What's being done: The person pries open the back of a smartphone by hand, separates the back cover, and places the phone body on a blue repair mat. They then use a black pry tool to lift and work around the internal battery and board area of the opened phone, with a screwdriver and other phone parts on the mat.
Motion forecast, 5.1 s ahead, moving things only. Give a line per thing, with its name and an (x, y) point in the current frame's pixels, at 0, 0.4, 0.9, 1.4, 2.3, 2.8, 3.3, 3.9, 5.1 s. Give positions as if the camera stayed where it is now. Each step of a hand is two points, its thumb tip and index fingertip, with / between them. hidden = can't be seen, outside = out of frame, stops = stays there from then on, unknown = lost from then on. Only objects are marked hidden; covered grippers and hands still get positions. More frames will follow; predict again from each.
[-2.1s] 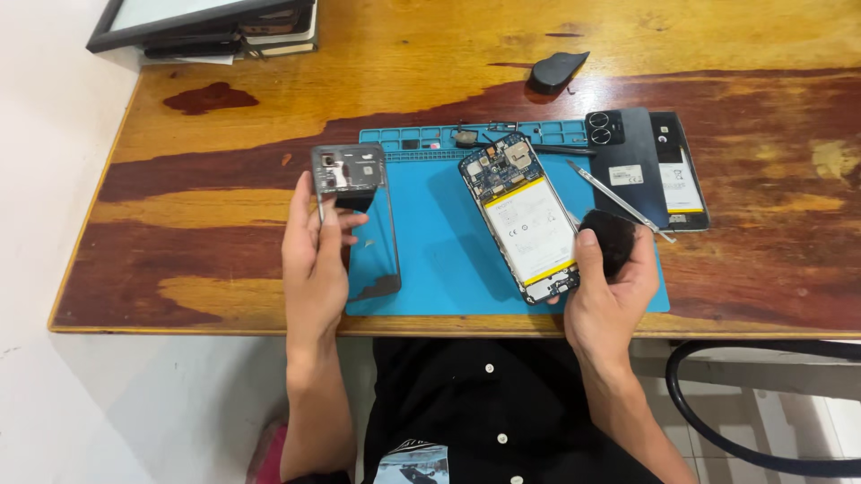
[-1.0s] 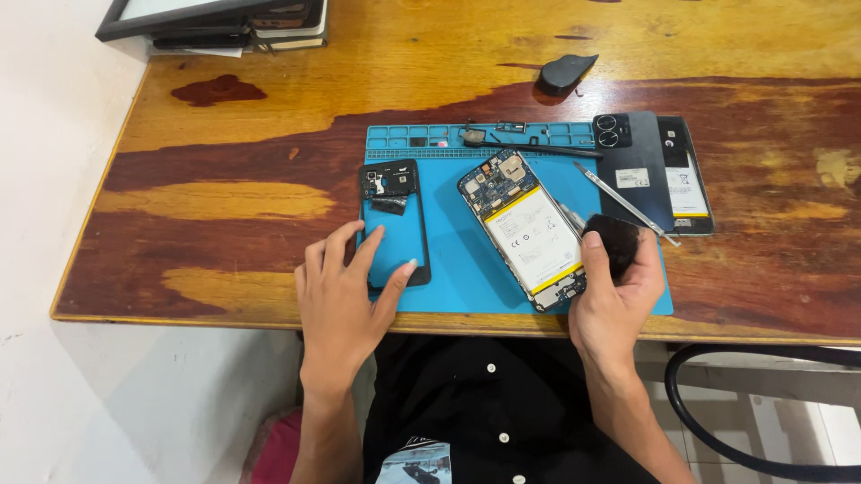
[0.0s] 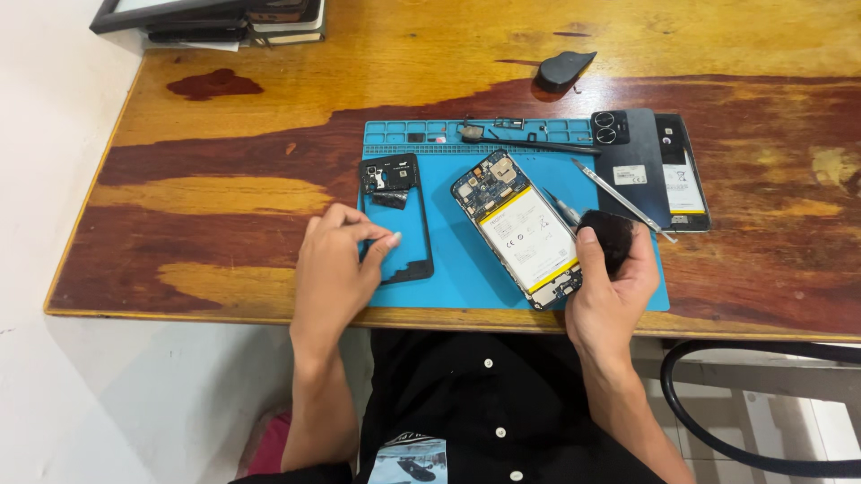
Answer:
black plastic phone midframe: (396, 219) (396, 219) (396, 219) (396, 219) (396, 219) (396, 219) (394, 206) (328, 189) (289, 178)
opened phone body with white battery: (522, 229) (536, 239) (534, 227) (525, 229) (522, 225) (519, 232) (520, 233) (488, 221) (442, 217)
black pry card with yellow icons: (607, 238) (661, 254) (646, 228) (626, 229) (621, 221) (617, 230) (623, 231) (555, 209) (478, 203)
left hand: (396, 239)/(387, 233) (388, 235)/(379, 229) (398, 215)/(377, 204) (394, 240)/(381, 226) (386, 222)/(379, 221) (384, 220)/(372, 218) (404, 246)/(386, 228) (373, 252)/(328, 219) (310, 231)/(280, 195)
right hand: (585, 231)/(595, 225) (632, 246)/(645, 241) (618, 223)/(630, 217) (601, 224)/(612, 218) (597, 215)/(607, 211) (593, 224)/(604, 219) (599, 227)/(609, 222) (534, 205)/(544, 198) (455, 198)/(465, 191)

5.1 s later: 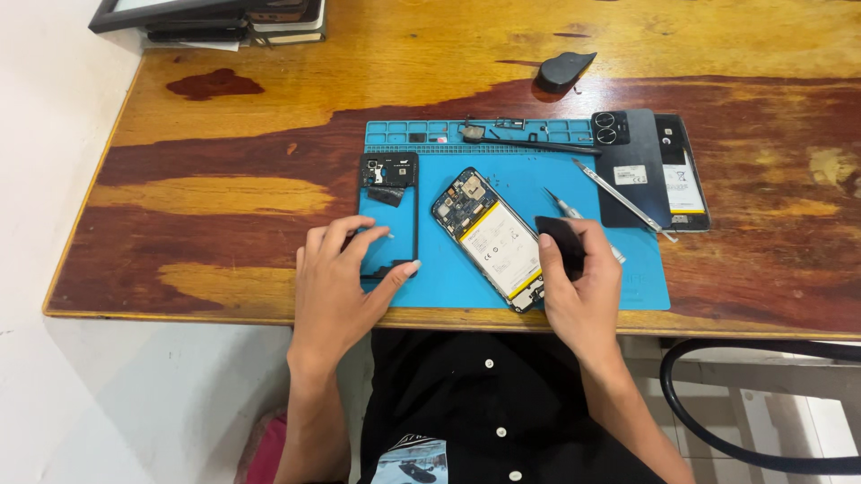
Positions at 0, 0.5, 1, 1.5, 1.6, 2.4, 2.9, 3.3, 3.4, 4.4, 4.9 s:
opened phone body with white battery: (494, 239) (485, 241) (485, 243) (480, 239) (480, 241) (503, 245) (464, 253) (464, 253) (439, 248) (381, 252) (385, 248)
black pry card with yellow icons: (562, 242) (551, 242) (552, 244) (545, 238) (543, 239) (582, 253) (545, 277) (526, 223) (491, 211) (405, 259) (405, 259)
black long-handled brush: (531, 144) (531, 144) (531, 144) (531, 144) (531, 144) (531, 144) (531, 144) (531, 144) (531, 144) (531, 144) (392, 151)
left hand: (415, 267)/(385, 233) (395, 239)/(384, 232) (382, 238)/(370, 225) (380, 215)/(372, 204) (376, 201)/(371, 193) (424, 224)/(416, 219) (412, 225)/(404, 219) (407, 267)/(384, 219) (400, 278)/(372, 205) (339, 317)/(316, 226) (325, 317)/(317, 225)
right hand: (542, 237)/(549, 231) (534, 236)/(538, 230) (535, 238)/(539, 235) (527, 231)/(531, 230) (526, 232)/(532, 231) (572, 244)/(572, 234) (532, 271)/(534, 250) (500, 231)/(495, 199) (485, 231)/(476, 198) (464, 228)/(477, 208) (419, 157)/(419, 131)

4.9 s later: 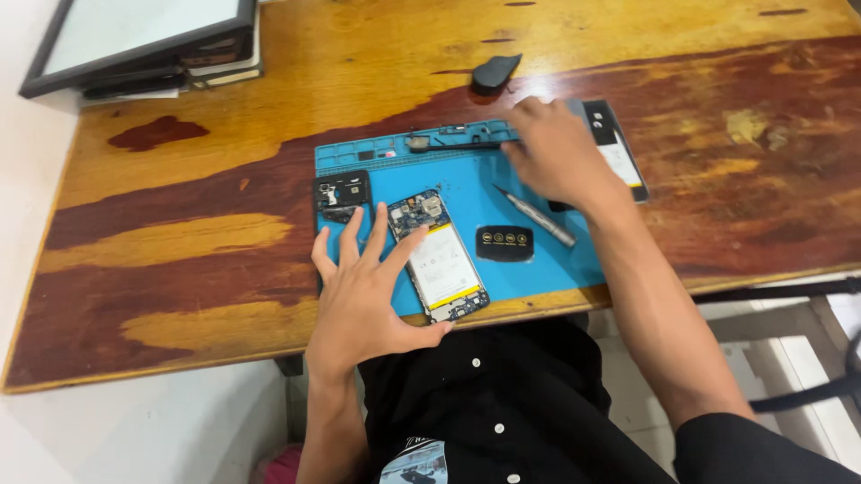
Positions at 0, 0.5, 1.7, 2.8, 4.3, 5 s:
opened phone body with white battery: (439, 257) (454, 259) (467, 262) (470, 282) stops
black long-handled brush: (471, 145) (501, 134) (515, 253) (502, 228) (519, 222) (515, 221)
left hand: (445, 331)/(423, 231) (455, 335)/(418, 246) (494, 348)/(453, 255) (507, 355)/(450, 249) (500, 360)/(461, 256) (502, 357)/(462, 254)
right hand: (502, 146)/(498, 118) (531, 152)/(537, 153) (525, 301)/(537, 277) (538, 248)/(532, 236) (550, 240)/(558, 242) (546, 240)/(552, 242)

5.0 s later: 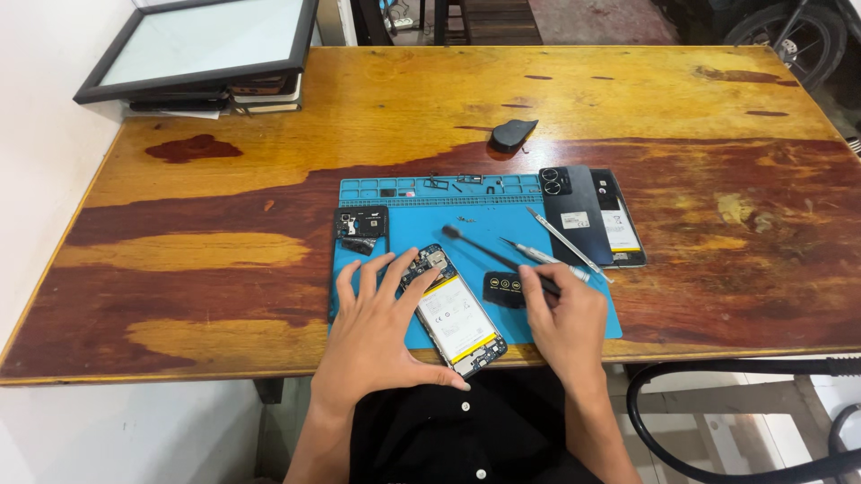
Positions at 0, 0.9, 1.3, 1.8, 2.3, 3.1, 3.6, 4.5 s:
black long-handled brush: (502, 259) (512, 251) (488, 279) (500, 267) (493, 275) stops
left hand: (463, 396)/(431, 273) (465, 397)/(435, 274) (466, 388)/(422, 274) (465, 386)/(423, 275) (466, 385)/(423, 276) (464, 384)/(412, 278) (464, 384)/(410, 290) (464, 381)/(414, 289)
right hand: (526, 268)/(532, 272) (532, 269)/(538, 275) (513, 279)/(524, 288) (518, 276)/(529, 285) (514, 279)/(523, 284) (506, 284)/(517, 290) stops

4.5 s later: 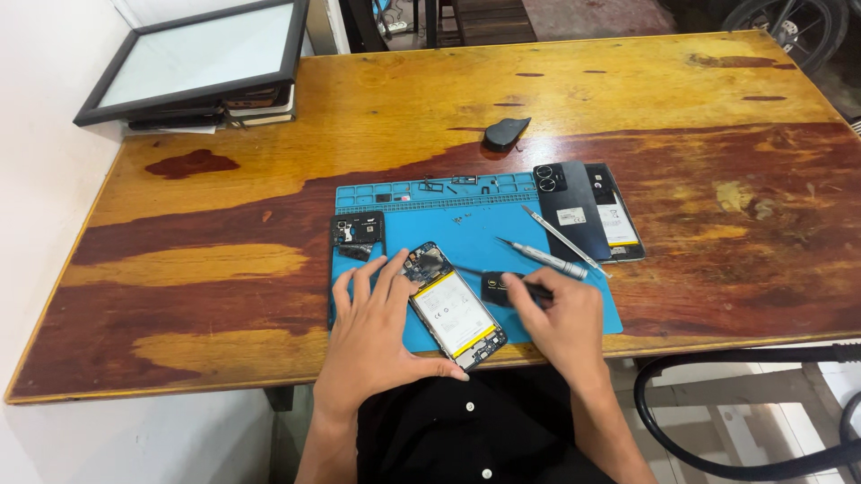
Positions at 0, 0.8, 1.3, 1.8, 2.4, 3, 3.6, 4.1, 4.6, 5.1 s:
black long-handled brush: (484, 274) (484, 280) (480, 287) (484, 273) (475, 286) (472, 290) (484, 270) (463, 285) (473, 265) (511, 238)
left hand: (464, 384)/(409, 292) (465, 383)/(412, 289) (464, 382)/(408, 288) (463, 379)/(410, 288) (464, 377)/(411, 292) (466, 377)/(411, 285) (464, 362)/(397, 248) (459, 343)/(399, 250) (452, 333)/(391, 247) (452, 327)/(415, 277)
right hand: (505, 283)/(517, 288) (507, 279)/(521, 288) (506, 283)/(518, 293) (502, 282)/(512, 288) (498, 286)/(511, 291) (494, 290)/(511, 296) (498, 278)/(516, 286) (487, 283)/(505, 288) (487, 280)/(502, 289) (534, 253)/(540, 257)

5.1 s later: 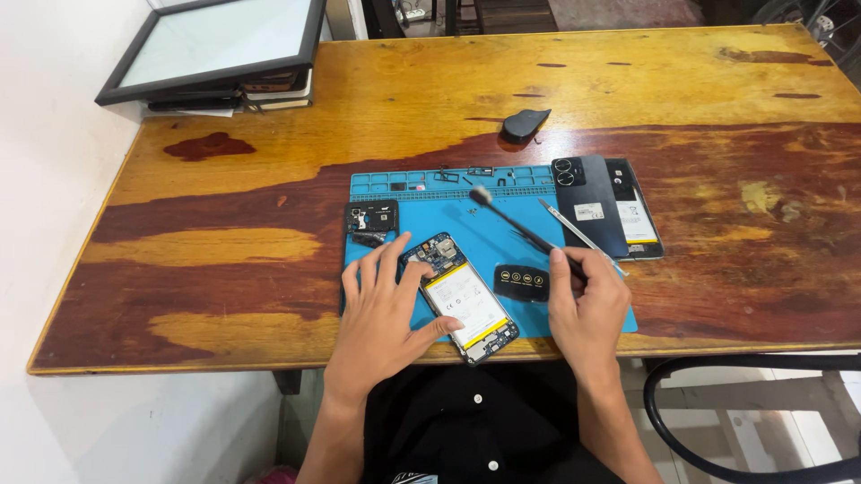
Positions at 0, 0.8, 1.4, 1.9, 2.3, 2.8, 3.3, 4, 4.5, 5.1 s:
opened phone body with white battery: (459, 297) (459, 299) (459, 299) (459, 292) (457, 291) (454, 299) (479, 301) (483, 287) (481, 308) (477, 298)
black pry card with yellow icons: (521, 282) (521, 282) (521, 282) (521, 282) (521, 282) (522, 252) (544, 255) stops
black long-handled brush: (529, 234) (473, 299) (403, 247) (486, 304) (491, 317) (453, 339) (450, 315) (489, 280) (493, 296) (497, 294)
thin silver metal spudger: (580, 235) (580, 235) (595, 232) (665, 191) (542, 278) (536, 264) (546, 272) (635, 283) (592, 277) (592, 289)
silver precision screwdriver: (540, 246) (540, 246) (540, 246) (540, 246) (540, 246) (559, 244) stops
left hand: (465, 325)/(427, 271) (438, 304)/(424, 300) (449, 311)/(403, 275) (540, 337)/(459, 293) (515, 334)/(466, 304) (496, 355)/(444, 323) (464, 370)/(449, 307) (498, 319)/(477, 266) (500, 342)/(481, 288) (501, 329)/(479, 273)
right hand: (553, 251)/(559, 256) (503, 303)/(509, 283) (602, 237)/(609, 236) (655, 230)/(659, 208) (534, 302)/(552, 291) (527, 270)/(548, 286) (539, 274)/(561, 299) (598, 264)/(567, 268) (564, 265)/(566, 275) (550, 261)/(545, 251)

